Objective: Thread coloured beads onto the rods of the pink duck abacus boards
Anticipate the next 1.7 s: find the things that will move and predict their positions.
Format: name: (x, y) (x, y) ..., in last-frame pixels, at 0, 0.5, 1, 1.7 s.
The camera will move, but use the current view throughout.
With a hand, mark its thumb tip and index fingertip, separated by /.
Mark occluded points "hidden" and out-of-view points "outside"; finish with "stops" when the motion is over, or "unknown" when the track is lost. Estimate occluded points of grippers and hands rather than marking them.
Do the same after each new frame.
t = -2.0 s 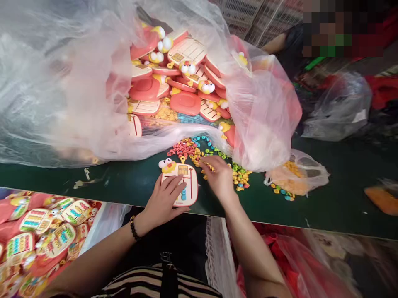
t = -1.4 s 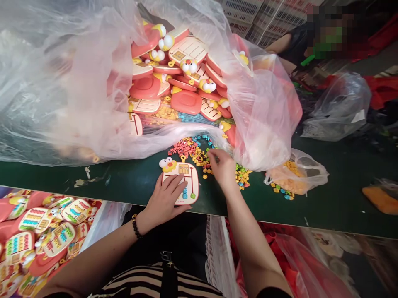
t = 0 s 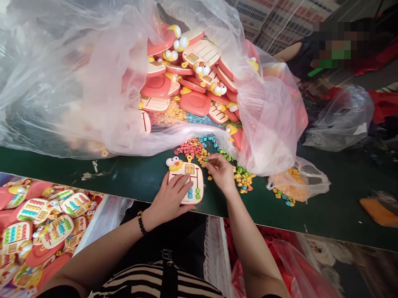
right hand: (205, 160)/(205, 159) (204, 176)/(197, 175) (216, 150)/(213, 150) (212, 155)/(207, 154)

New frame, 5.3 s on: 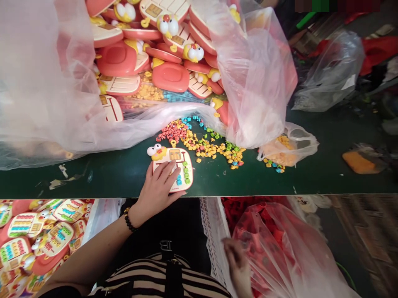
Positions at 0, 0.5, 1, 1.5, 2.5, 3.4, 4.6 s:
pink duck abacus board: (174, 169) (174, 170) (174, 168) (177, 167) (171, 166) (169, 161) (168, 167)
right hand: (231, 232)/(229, 224) (207, 160)/(225, 151) (244, 155)/(239, 146) (250, 168)/(246, 164) (188, 151)/(185, 149) (186, 153)/(178, 145) (180, 149)/(179, 151)

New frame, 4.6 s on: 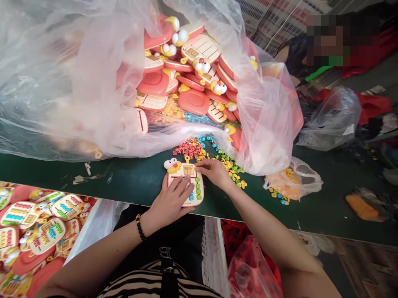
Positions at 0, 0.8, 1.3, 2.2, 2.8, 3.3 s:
pink duck abacus board: (186, 184) (189, 183) (187, 185) (115, 203) (58, 218) (58, 218)
pink duck abacus board: (236, 137) (236, 137) (236, 137) (236, 137) (254, 117) (190, 234)
left hand: (194, 205)/(193, 185) (191, 206)/(194, 192) (184, 203)/(190, 203) unknown
right hand: (194, 167)/(193, 168) (200, 170)/(195, 164) (197, 184)/(196, 175) (215, 172)/(207, 165) (260, 123)/(258, 112) (177, 197)/(171, 199)

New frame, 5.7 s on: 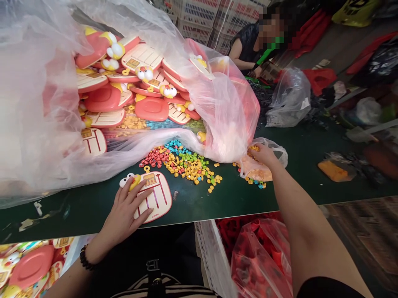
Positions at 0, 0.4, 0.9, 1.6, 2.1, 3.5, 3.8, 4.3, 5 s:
pink duck abacus board: (151, 196) (152, 196) (151, 196) (150, 198) (151, 196) (157, 194) stops
handful of yellow beads: hidden (255, 148) (209, 173) (209, 175) (209, 175) hidden hidden hidden hidden
left hand: (148, 207)/(152, 191) (149, 207)/(152, 191) (148, 207)/(151, 191) (147, 208)/(152, 191) (148, 206)/(150, 191) (159, 217)/(163, 200) stops

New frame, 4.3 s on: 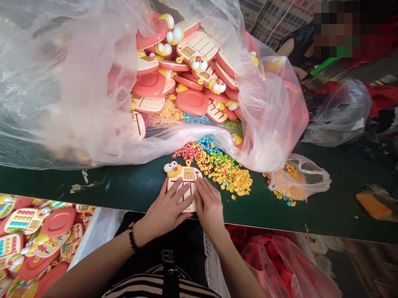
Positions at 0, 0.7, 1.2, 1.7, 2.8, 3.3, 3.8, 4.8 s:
left hand: (189, 212)/(194, 196) (188, 213)/(192, 198) (201, 222)/(205, 194) (205, 219)/(207, 185) (188, 213)/(182, 184) (182, 215)/(177, 184) (181, 213)/(176, 182) (180, 214)/(180, 195)
right hand: (197, 190)/(191, 176) (231, 174)/(223, 170) (228, 165)/(225, 165) (203, 168)/(196, 165) (190, 174)/(183, 168) (189, 194)/(184, 180) (210, 173)/(203, 167) (190, 192)/(183, 179)

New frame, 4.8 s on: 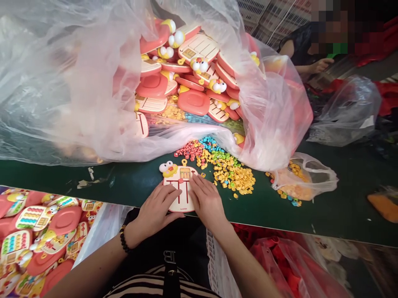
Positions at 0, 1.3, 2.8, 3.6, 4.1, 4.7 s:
left hand: (182, 211)/(182, 191) (186, 208)/(187, 188) (182, 207)/(178, 180) (192, 209)/(187, 181) (192, 208)/(187, 182) (191, 209)/(189, 177)
right hand: (192, 189)/(185, 176) (204, 164)/(200, 164) (186, 187)/(173, 181) (198, 175)/(194, 166) (195, 183)/(193, 168) (197, 158)/(192, 158)

